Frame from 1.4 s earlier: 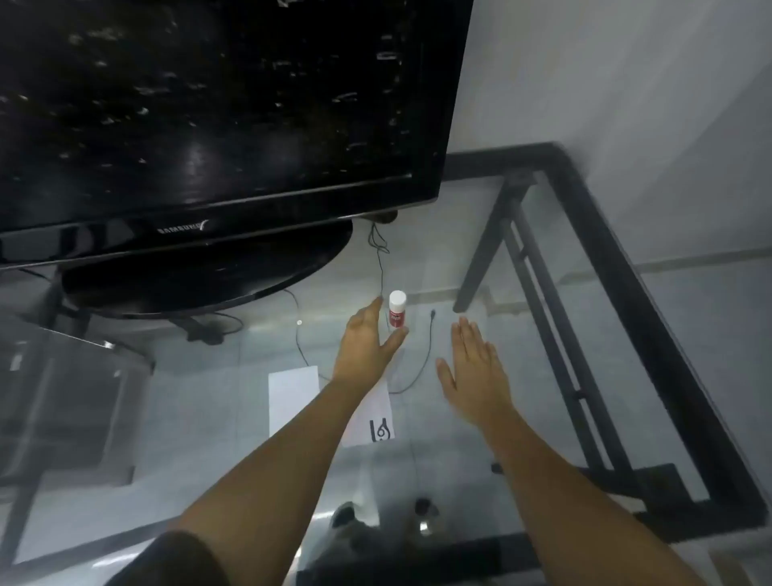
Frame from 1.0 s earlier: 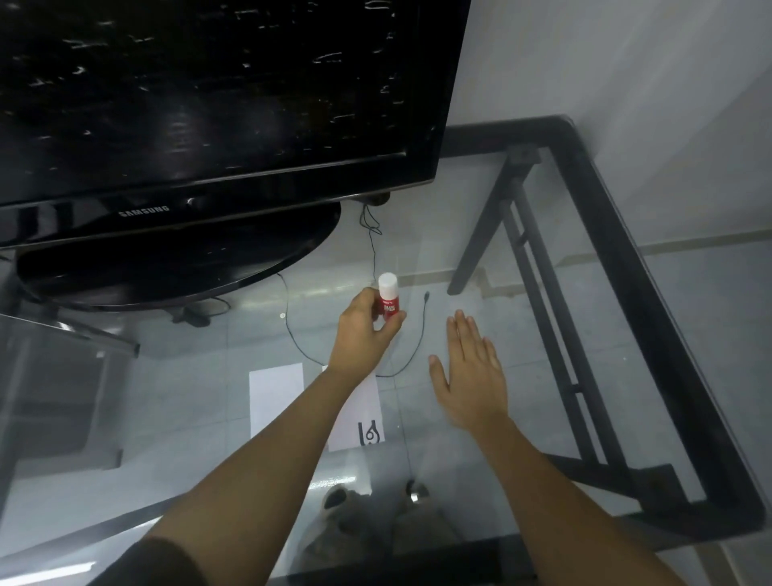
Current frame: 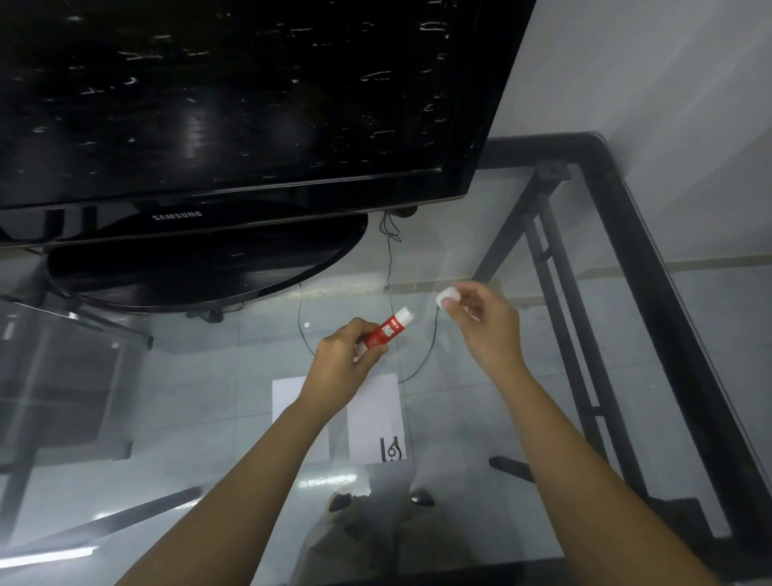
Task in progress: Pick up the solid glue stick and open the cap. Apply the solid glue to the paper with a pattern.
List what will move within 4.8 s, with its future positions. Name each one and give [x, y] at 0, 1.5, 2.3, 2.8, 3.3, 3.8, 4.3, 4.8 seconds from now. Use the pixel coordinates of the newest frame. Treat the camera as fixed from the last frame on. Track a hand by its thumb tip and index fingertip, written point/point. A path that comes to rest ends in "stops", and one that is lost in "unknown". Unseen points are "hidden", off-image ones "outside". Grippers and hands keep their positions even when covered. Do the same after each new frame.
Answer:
red and white glue stick: [385, 331] [398, 348] [397, 351] [391, 351] [387, 353] [338, 368] [314, 398] [338, 435]
white glue stick cap: [448, 297] hidden hidden hidden hidden [439, 341] stops
left hand: [385, 347]/[378, 329] [380, 370]/[371, 359] [366, 364]/[368, 357] [367, 378]/[360, 353] [359, 373]/[354, 346] [310, 376]/[316, 367] [293, 386]/[309, 391] [357, 454]/[353, 426]
right hand: [445, 299]/[452, 282] [418, 332]/[409, 337] [416, 341]/[408, 344] [413, 342]/[407, 344] [407, 348]/[399, 347] [388, 440]/[390, 384] [393, 443]/[393, 390] [390, 444]/[397, 385]

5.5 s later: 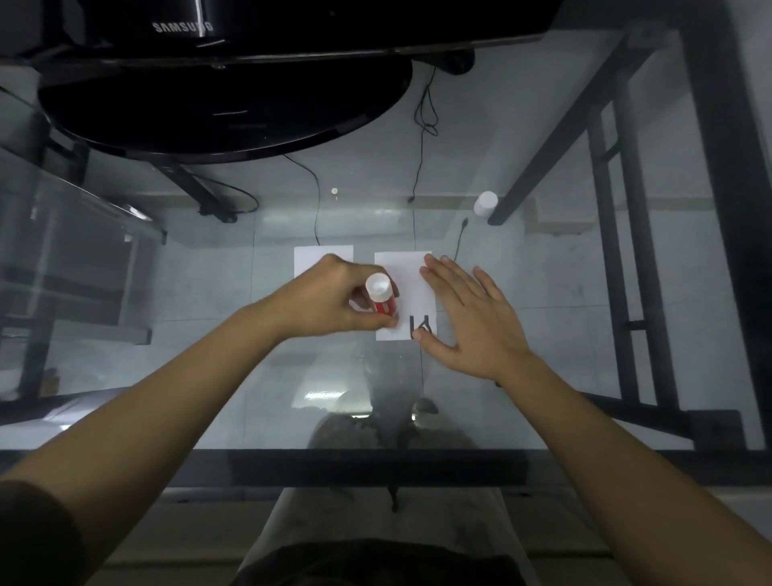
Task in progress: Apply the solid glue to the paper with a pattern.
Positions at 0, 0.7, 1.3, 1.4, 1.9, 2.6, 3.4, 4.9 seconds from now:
red and white glue stick: [382, 297] [379, 230] [396, 218] [400, 247] [389, 228] [402, 249] [420, 285] [421, 192]
left hand: [394, 317]/[395, 293] [393, 257]/[387, 234] [409, 244]/[401, 220] [414, 282]/[408, 259] [403, 253]/[396, 232] [417, 283]/[410, 261] [431, 311]/[425, 289] [437, 219]/[429, 200]
right hand: [416, 325]/[427, 265] [415, 326]/[426, 266] [426, 320]/[437, 259] [424, 320]/[433, 261] [422, 326]/[426, 264] [419, 330]/[445, 248] [420, 326]/[470, 249] [420, 326]/[456, 254]

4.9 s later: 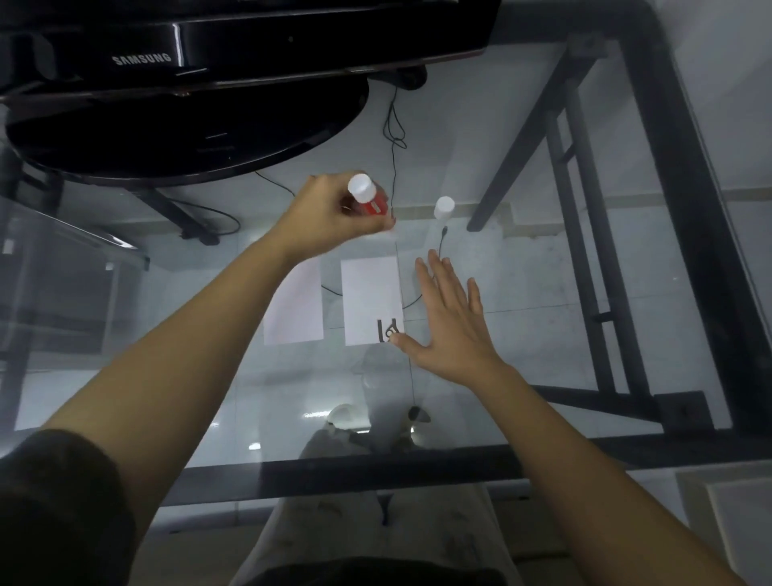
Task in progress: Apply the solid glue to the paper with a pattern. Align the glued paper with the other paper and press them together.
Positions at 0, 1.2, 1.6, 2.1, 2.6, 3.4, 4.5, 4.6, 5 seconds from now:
red and white glue stick: [370, 198] [407, 182] [386, 189] [411, 190] stops
white paper with black pattern: [372, 301] [372, 301] [372, 301] [372, 301] [375, 295] [446, 278] [364, 286] [363, 300] [373, 297]
plain white paper: [294, 303] [294, 303] [294, 303] [254, 308] [281, 303] [357, 299] hidden hidden hidden
left hand: [393, 224]/[385, 206] [415, 207]/[408, 176] [394, 213]/[389, 164] [290, 306]/[288, 276] [303, 325]/[299, 296] [371, 316]/[364, 286] [349, 264]/[345, 276] [347, 268]/[350, 276] [352, 279]/[346, 282]
right hand: [388, 328]/[418, 257] [391, 329]/[397, 278] [369, 339]/[374, 285] [372, 328]/[389, 275] [378, 317]/[417, 258] [456, 296]/[472, 270] [359, 340]/[387, 274] [395, 291]/[422, 251] [399, 266]/[404, 260]

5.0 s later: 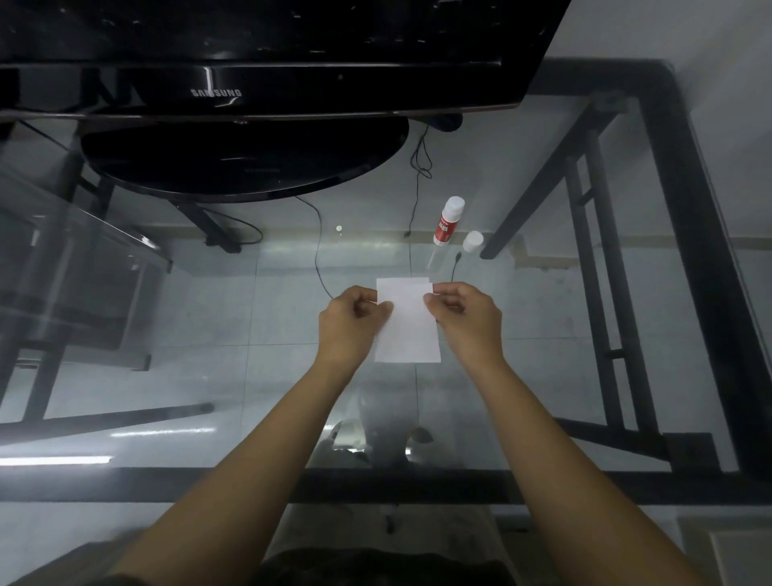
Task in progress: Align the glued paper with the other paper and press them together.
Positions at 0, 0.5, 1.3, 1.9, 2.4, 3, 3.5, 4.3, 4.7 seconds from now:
left hand: [385, 301]/[379, 303] [382, 290]/[373, 289] [380, 290]/[374, 295] [383, 289]/[376, 297] [374, 282]/[363, 286] [371, 340]/[388, 301] [383, 310]/[377, 271] [388, 315]/[378, 276] [388, 315]/[379, 276]
right hand: [429, 292]/[434, 287] [426, 284]/[431, 282] [427, 282]/[434, 281] [420, 325]/[420, 285] [418, 327]/[420, 285] [419, 328]/[421, 285] [418, 328]/[421, 285] [409, 371]/[411, 315] [414, 369]/[416, 315]

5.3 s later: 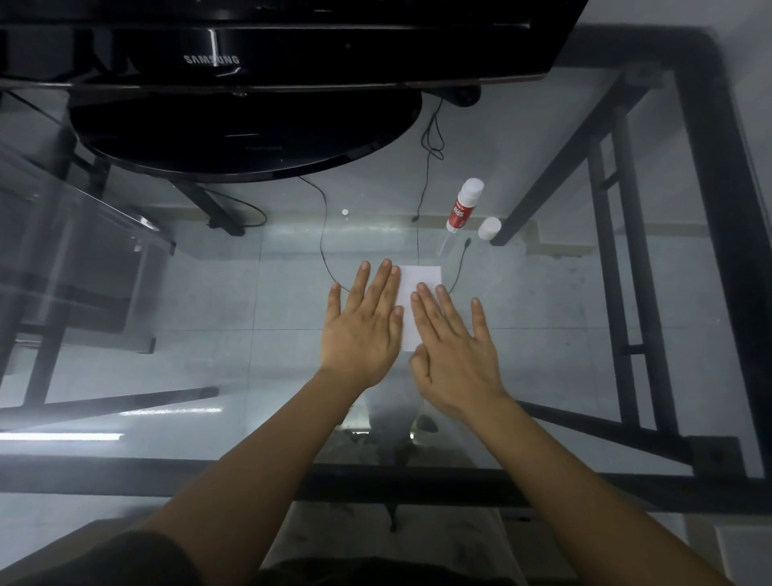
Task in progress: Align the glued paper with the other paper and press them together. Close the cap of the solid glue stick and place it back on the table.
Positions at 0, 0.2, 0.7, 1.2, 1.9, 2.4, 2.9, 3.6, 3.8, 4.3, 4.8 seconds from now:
red and white glue stick: [462, 209] [462, 209] [462, 209] [462, 209] [462, 209] [462, 209] [462, 209] [462, 209] [462, 209] [441, 201] [450, 173]
left hand: [396, 306]/[388, 264] [396, 305]/[388, 264] [396, 306]/[388, 265] [398, 305]/[388, 264] [416, 307]/[421, 264] [390, 301]/[388, 259] [397, 310]/[387, 267] [427, 253]/[413, 219] [465, 222]/[446, 192] [446, 213]/[441, 206] [452, 192]/[434, 192]
right hand: [416, 341]/[420, 287] [433, 334]/[437, 281] [426, 317]/[428, 266] [439, 314]/[444, 267] [435, 315]/[442, 269] [435, 315]/[442, 269] [438, 314]/[449, 267] [488, 303]/[516, 266] [489, 303]/[517, 267] [491, 296]/[508, 264] [479, 155]/[466, 156]

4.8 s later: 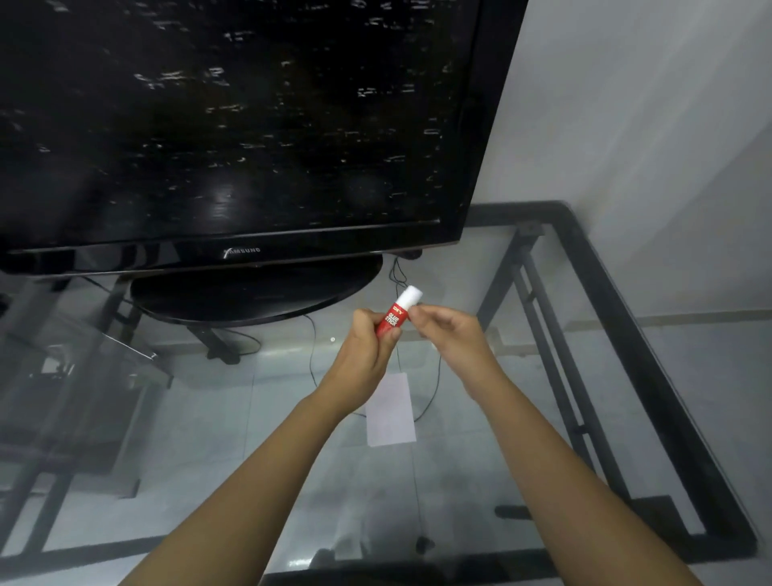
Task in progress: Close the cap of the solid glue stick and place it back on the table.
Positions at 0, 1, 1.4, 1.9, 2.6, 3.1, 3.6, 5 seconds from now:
red and white glue stick: [394, 317] [412, 289] [413, 279] [411, 278] [407, 279] [391, 270] [391, 273] [419, 317]
white glue stick cap: [439, 342] [439, 342] [439, 342] [439, 342] [439, 342] [441, 339] [437, 281] [430, 302]
left hand: [397, 327]/[387, 327] [387, 291]/[397, 325] [392, 289]/[397, 310] [400, 291]/[391, 296] [404, 304]/[389, 279] [388, 296]/[372, 275] [387, 298]/[372, 277] [372, 333]/[361, 305]
right hand: [407, 308]/[402, 307] [430, 271]/[425, 274] [433, 264]/[426, 268] [429, 261]/[425, 267] [423, 260]/[418, 265] [434, 340]/[438, 323] [433, 284]/[437, 272] [419, 316]/[420, 307]

